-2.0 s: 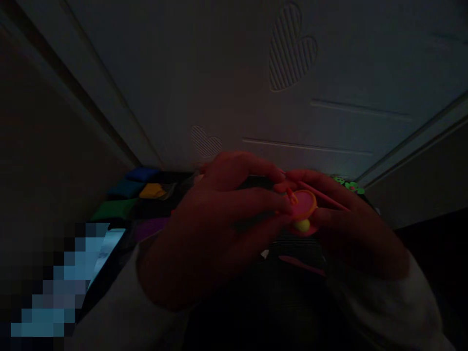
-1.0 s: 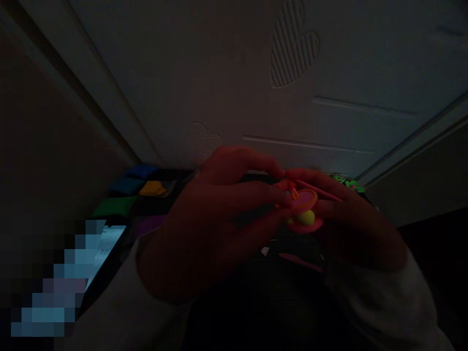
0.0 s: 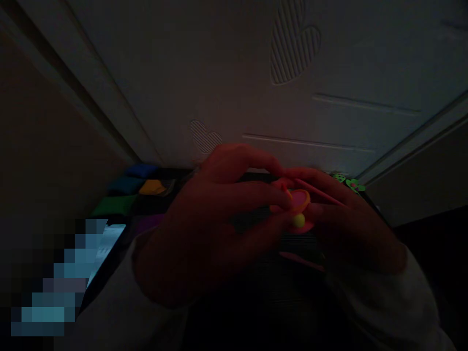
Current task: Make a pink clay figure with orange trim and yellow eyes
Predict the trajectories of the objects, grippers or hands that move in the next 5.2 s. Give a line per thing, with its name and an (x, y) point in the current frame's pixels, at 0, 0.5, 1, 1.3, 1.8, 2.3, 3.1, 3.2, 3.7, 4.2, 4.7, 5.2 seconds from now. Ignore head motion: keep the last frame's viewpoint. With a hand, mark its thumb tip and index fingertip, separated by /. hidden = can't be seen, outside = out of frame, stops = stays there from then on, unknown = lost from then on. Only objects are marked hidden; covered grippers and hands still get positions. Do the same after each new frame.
pink clay figure with orange trim and yellow balls: (298, 208) (292, 208) (289, 207) (287, 205) (285, 203) (282, 201) (276, 197) (275, 198) (277, 198) (279, 199) (273, 200) (263, 239)
pink sculpting tool with paddle tip: (317, 190) (317, 194) (314, 195) (311, 194) (310, 196) (309, 196) (308, 191) (309, 191) (312, 190) (312, 191) (302, 196) (285, 235)
left hand: (285, 220)/(294, 207) (283, 216)/(286, 211) (279, 212)/(287, 206) (277, 210)/(281, 206) (276, 213)/(278, 205) (271, 206)/(274, 202) (261, 186)/(255, 172) (259, 183)/(254, 161) (267, 219)/(276, 159) (268, 215)/(279, 158) (264, 213)/(265, 166) (249, 243)/(256, 215)
right hand: (301, 210)/(293, 175) (298, 211)/(292, 173) (294, 214)/(291, 173) (291, 215)/(290, 171) (286, 220)/(289, 170) (280, 222)/(289, 171) (279, 216)/(291, 166) (281, 216)/(293, 166) (284, 211)/(289, 163) (285, 213)/(292, 167) (276, 215)/(286, 174) (264, 257)/(274, 220)

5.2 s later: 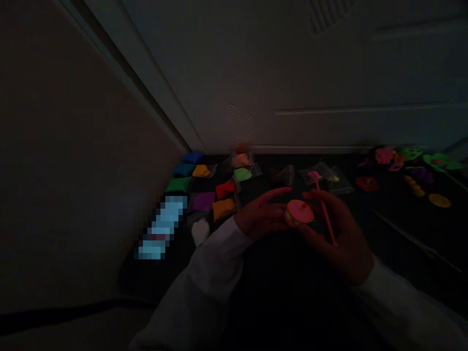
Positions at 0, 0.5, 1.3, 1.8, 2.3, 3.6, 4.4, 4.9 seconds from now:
pink clay figure with orange trim and yellow balls: (299, 214) (301, 218) (299, 225) (297, 226) (296, 227) (297, 221) (292, 208) (305, 217)
pink sculpting tool with paddle tip: (325, 211) (326, 214) (323, 218) (321, 221) (322, 220) (324, 215) (321, 202) hidden
left hand: (285, 216)/(292, 191) (289, 222)/(298, 198) (292, 228)/(300, 204) (291, 223)/(300, 209) (292, 224)/(301, 211) (295, 231)/(299, 206) (293, 221)/(292, 198) (300, 236)/(305, 207)
right hand: (301, 230)/(312, 195) (305, 238)/(312, 199) (305, 241)/(306, 205) (307, 247)/(305, 210) (305, 243)/(302, 209) (306, 239)/(310, 198) (325, 208)/(321, 202) (312, 236)/(309, 198)

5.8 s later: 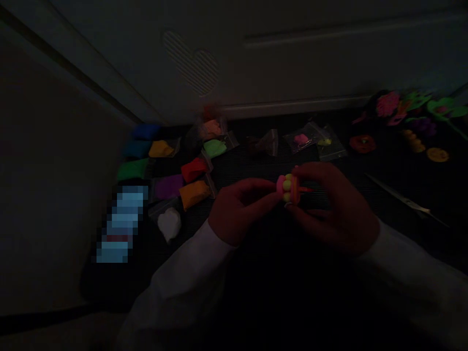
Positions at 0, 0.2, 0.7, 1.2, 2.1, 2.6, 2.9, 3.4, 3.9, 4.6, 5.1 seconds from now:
pink clay figure with orange trim and yellow balls: (288, 189) (288, 189) (285, 188) (274, 185) (283, 194) (282, 196) (282, 196) (283, 195) (284, 196) stops
left hand: (281, 198)/(280, 188) (280, 194)/(280, 186) (279, 195)/(282, 181) (276, 197)/(270, 168) (283, 211)/(276, 169) (284, 211)/(278, 172) (283, 211)/(276, 171) (281, 210)/(275, 169) (283, 212)/(279, 171) (277, 206)/(285, 196) (278, 208)/(285, 199)
right hand: (295, 207)/(293, 176) (291, 204)/(292, 175) (292, 204)/(286, 175) (293, 216)/(288, 173) (294, 209)/(287, 185) stops

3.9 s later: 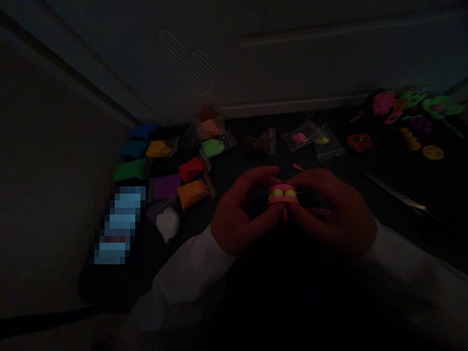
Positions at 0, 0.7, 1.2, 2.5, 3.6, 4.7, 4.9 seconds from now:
left hand: (282, 211)/(277, 170) (276, 205)/(284, 195) (276, 207)/(283, 197) (272, 200)/(275, 193) (271, 203)/(276, 195) (275, 206)/(278, 197) (276, 206)/(280, 198)

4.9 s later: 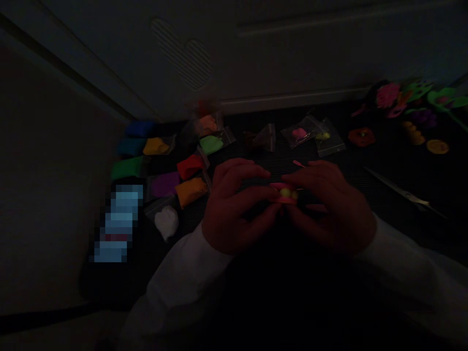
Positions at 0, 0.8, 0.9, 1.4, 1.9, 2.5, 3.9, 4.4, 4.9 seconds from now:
pink clay figure with orange trim and yellow balls: (284, 193) (281, 193) (279, 193) (278, 194) (278, 192) (276, 198) stops
left hand: (276, 203)/(279, 195) (274, 202)/(275, 183) (274, 203)/(275, 176) (276, 199)/(281, 182) (278, 197)/(282, 183) (278, 191)/(279, 183) (280, 196)/(279, 178) (279, 194)/(277, 175) (279, 193)/(276, 175)
right hand: (291, 207)/(284, 182) (288, 206)/(279, 178) (288, 206)/(279, 177) (288, 206)/(279, 176) (288, 205)/(280, 176) (281, 199)/(274, 174) (284, 198)/(281, 173) stops

